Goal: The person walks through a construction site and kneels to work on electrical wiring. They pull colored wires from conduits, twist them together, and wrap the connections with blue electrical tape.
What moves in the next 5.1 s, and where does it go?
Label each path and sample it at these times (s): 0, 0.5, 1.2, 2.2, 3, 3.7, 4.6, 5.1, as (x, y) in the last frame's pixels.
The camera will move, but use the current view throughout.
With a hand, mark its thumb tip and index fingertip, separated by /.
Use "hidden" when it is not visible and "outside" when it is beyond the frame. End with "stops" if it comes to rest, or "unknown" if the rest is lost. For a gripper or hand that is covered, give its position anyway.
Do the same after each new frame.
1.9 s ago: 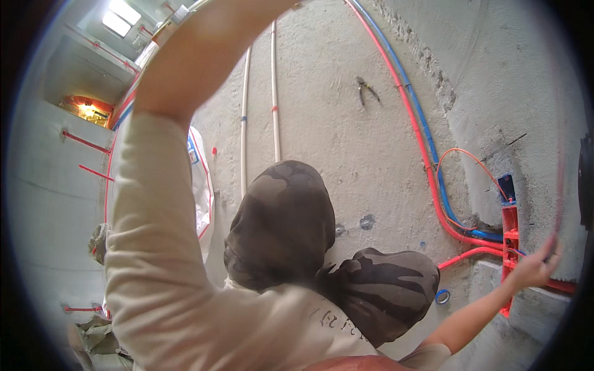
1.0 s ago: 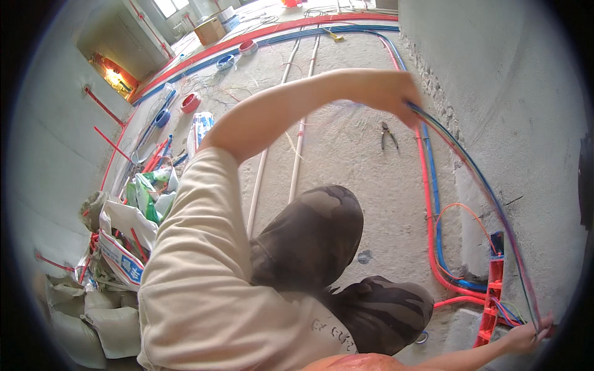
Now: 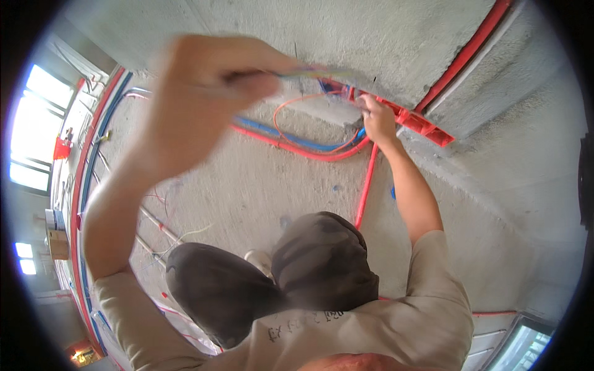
bundle of colored electrical wires: (316, 74) (269, 86) (420, 194) (328, 204) (303, 259) (305, 237) (353, 220) (389, 237)
left hand: (270, 68)/(278, 51) (120, 149)/(132, 118) (351, 304)/(364, 229) (229, 367)/(231, 317) unknown
right hand: (371, 97)/(367, 87) (394, 70)/(391, 60) (414, 122)/(421, 115) (389, 113)/(388, 116) (409, 114)/(403, 118) (393, 125)/(391, 126) (392, 116)/(391, 123) (418, 114)/(412, 123)

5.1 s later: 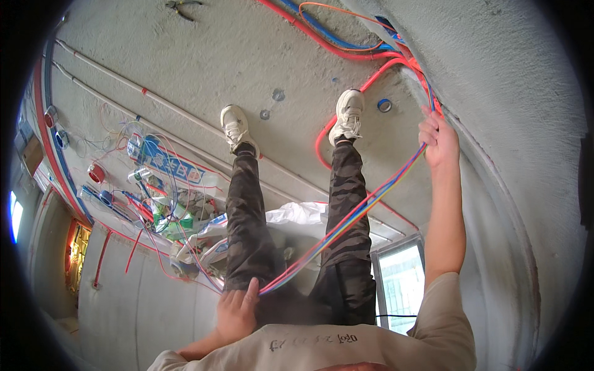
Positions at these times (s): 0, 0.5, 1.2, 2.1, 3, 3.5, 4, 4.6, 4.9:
bundle of colored electrical wires: (353, 218) (351, 184) (353, 174) (357, 189) (364, 179) (355, 173) (350, 230) (366, 220) (358, 168)
left hand: (257, 302)/(257, 280) (274, 265)/(278, 246) (282, 256)/(292, 233) (284, 265)/(289, 246) (291, 256)/(298, 230) (292, 253)/(300, 221) (258, 319)/(260, 296) (273, 291)/(284, 269) (268, 232)/(283, 203)
right hand: (433, 111)/(424, 108) (414, 77)/(418, 86) (419, 90)/(417, 88) (416, 94)/(417, 88) (423, 87)/(419, 84) (419, 71)/(420, 76) (432, 99)/(425, 94) (439, 116)/(430, 111) (426, 88)/(423, 91)

